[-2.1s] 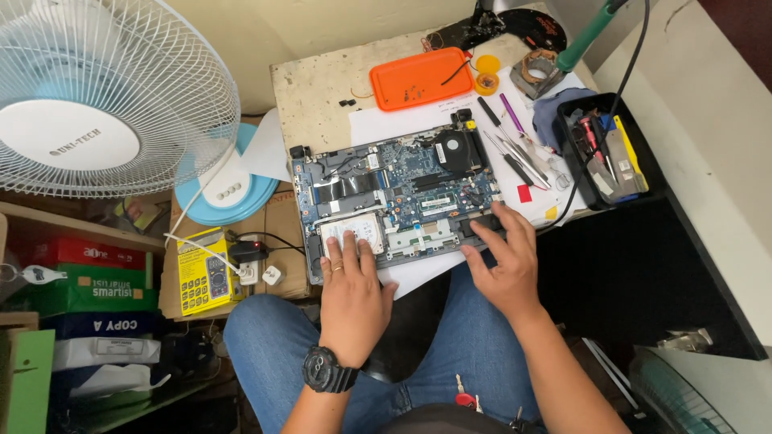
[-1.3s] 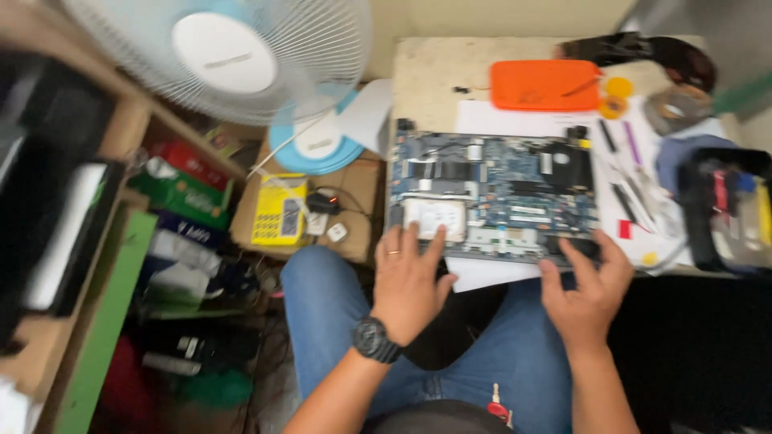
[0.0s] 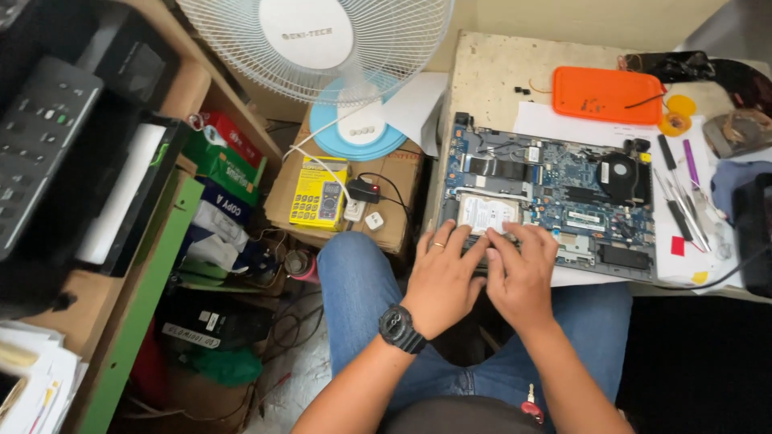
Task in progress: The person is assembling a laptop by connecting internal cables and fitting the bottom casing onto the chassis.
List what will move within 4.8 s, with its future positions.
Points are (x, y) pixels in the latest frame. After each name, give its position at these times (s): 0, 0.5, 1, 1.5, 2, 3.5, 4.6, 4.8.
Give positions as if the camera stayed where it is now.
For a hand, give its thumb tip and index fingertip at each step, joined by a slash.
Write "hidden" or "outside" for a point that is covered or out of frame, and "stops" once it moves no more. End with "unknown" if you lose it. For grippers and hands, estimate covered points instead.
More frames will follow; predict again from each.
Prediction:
left hand: (480, 282)/(485, 240) (448, 249)/(446, 222) (455, 252)/(451, 225) (456, 252)/(448, 224) (460, 261)/(452, 223) (523, 276)/(500, 231) stops
right hand: (491, 248)/(489, 233) (488, 252)/(489, 231) (485, 254)/(490, 232) (484, 254)/(490, 232) (484, 255)/(491, 232) (503, 270)/(485, 253) (491, 265)/(487, 253) (494, 267)/(485, 255)

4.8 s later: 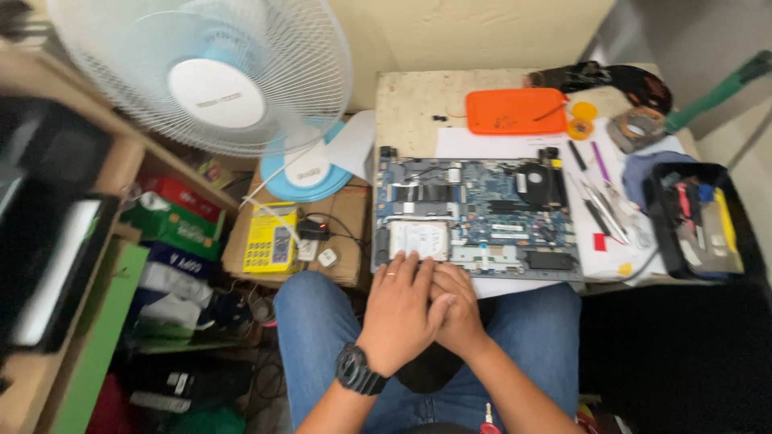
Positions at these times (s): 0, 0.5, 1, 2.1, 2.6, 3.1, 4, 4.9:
black laptop bottom cover: hidden outside hidden outside outside outside (339, 184) (471, 190)
left hand: (451, 296)/(431, 259) (416, 310)/(413, 271) (296, 329)/(299, 345) outside outside outside (217, 256)/(230, 222) (382, 182)/(373, 165)
right hand: (421, 292)/(414, 281) (405, 303)/(399, 289) (335, 347)/(347, 348) unknown

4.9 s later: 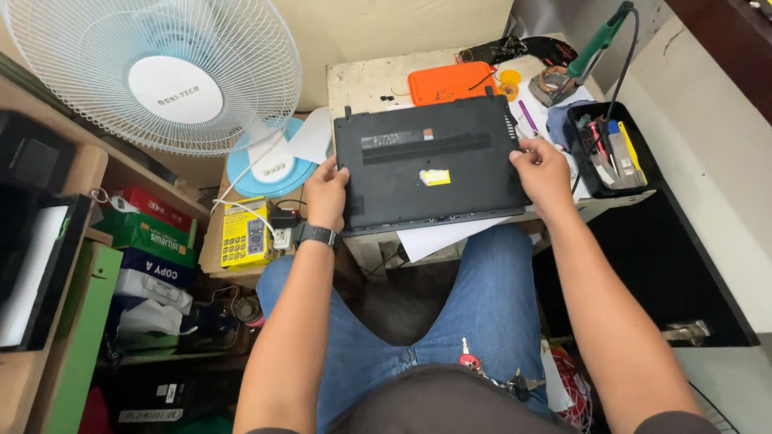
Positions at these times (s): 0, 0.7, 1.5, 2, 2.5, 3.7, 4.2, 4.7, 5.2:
black laptop bottom cover: (428, 163) (430, 173) stops
left hand: (348, 168)/(338, 155) (347, 178)/(337, 168) (345, 181)/(335, 171) (358, 181)/(346, 165) (431, 184)/(411, 156) (413, 151)/(385, 129) (436, 149)/(425, 125) (390, 150)/(366, 125) (385, 153)/(361, 129)
right hand: (513, 153)/(522, 143) (509, 168)/(520, 156) (506, 172)/(517, 159) (504, 169)/(512, 154) (494, 169)/(501, 152) (454, 134)/(463, 112) (447, 138)/(446, 126) (425, 143)/(421, 125) (423, 145)/(421, 126)

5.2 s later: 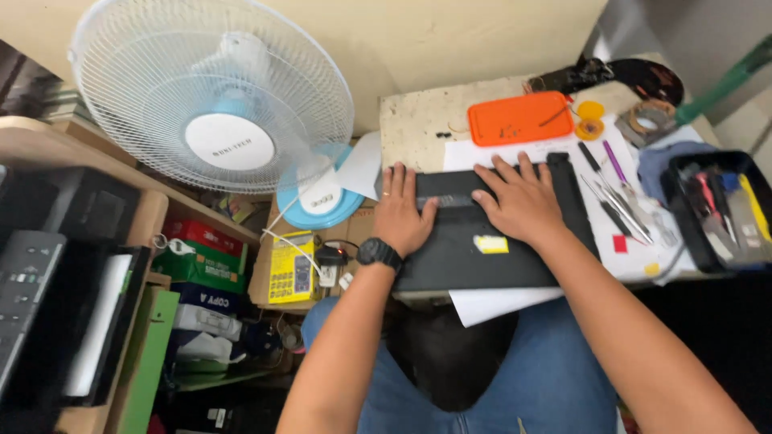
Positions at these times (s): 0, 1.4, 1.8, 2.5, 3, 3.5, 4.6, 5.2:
laptop chassis with motherboard: hidden hidden hidden hidden hidden (479, 229) (489, 208) (491, 227)
left hand: (435, 201)/(410, 171) (440, 237)/(429, 206) (441, 237)/(430, 205) (519, 249)/(497, 208) (480, 229)/(472, 204) (399, 217)/(385, 211) (342, 212)/(358, 210) (357, 216)/(361, 196)
right hand: (478, 196)/(477, 171) (449, 251)/(445, 216) (498, 241)/(495, 204) (533, 233)/(537, 210) (538, 230)/(565, 204) (544, 210)/(573, 188) (676, 181)/(644, 165) (662, 181)/(632, 185)

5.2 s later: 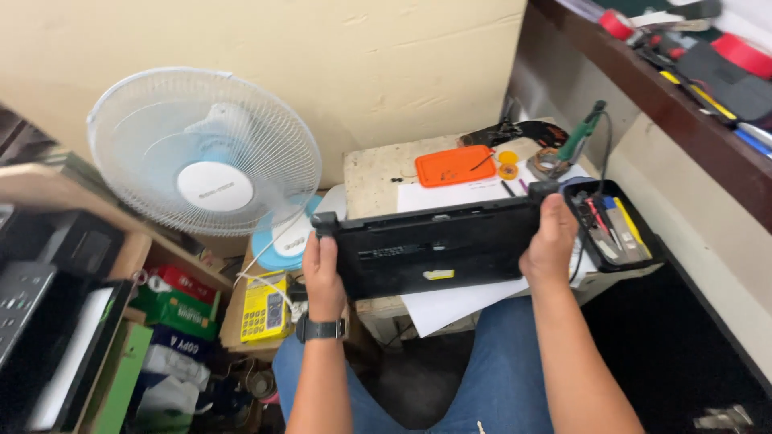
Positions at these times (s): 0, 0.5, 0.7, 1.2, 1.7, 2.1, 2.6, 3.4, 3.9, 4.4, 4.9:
laptop chassis with motherboard: (437, 241) (432, 240) (434, 245) (427, 255) (429, 265) (429, 257) (440, 245) (425, 272) (415, 259) (420, 250) (422, 243)
black laptop bottom cover: (437, 251) (432, 253) (434, 259) (430, 267) (428, 273) (432, 267) (441, 255) (425, 272) (415, 259) (420, 248) (422, 242)
left hand: (326, 235)/(329, 220) (321, 239)/(325, 223) (317, 238)/(323, 227) (315, 261)/(320, 252) (326, 275)/(323, 267) (337, 280)/(335, 270) (342, 271)/(342, 246) (343, 307)/(342, 297) (345, 293)/(342, 285) (351, 282)/(344, 262) (355, 295)/(338, 267)
right hand: (555, 197)/(537, 203) (538, 188)/(533, 185) (545, 198)/(540, 194) (535, 232)/(533, 214) (536, 243)/(537, 230) (525, 250)/(522, 233) (537, 225)/(533, 217) (503, 257)/(504, 248) (508, 247)/(511, 238) (498, 240)/(508, 235) (501, 241)/(516, 225)

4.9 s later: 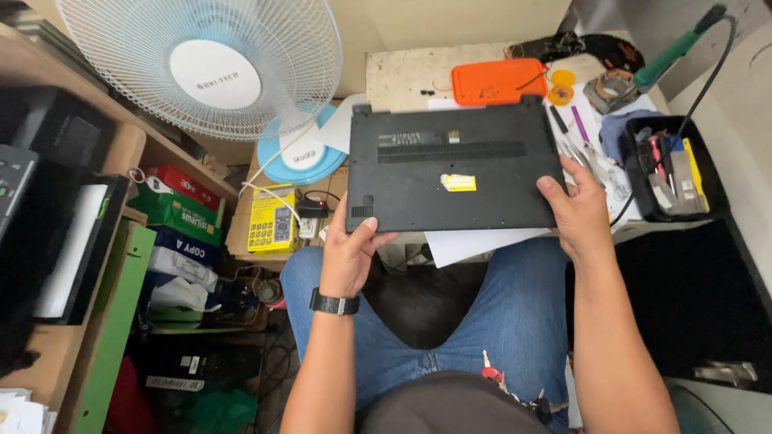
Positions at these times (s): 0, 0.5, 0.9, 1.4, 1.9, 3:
left hand: (374, 219)/(356, 186) (375, 237)/(350, 195) (382, 245)/(359, 201) (385, 242)/(362, 204) (384, 240)/(361, 204) (377, 234)/(349, 197)
right hand: (543, 175)/(562, 159) (566, 181)/(560, 161) (569, 181)/(559, 167) (554, 183)/(553, 173) (541, 189)/(543, 181) (494, 119)/(486, 112)

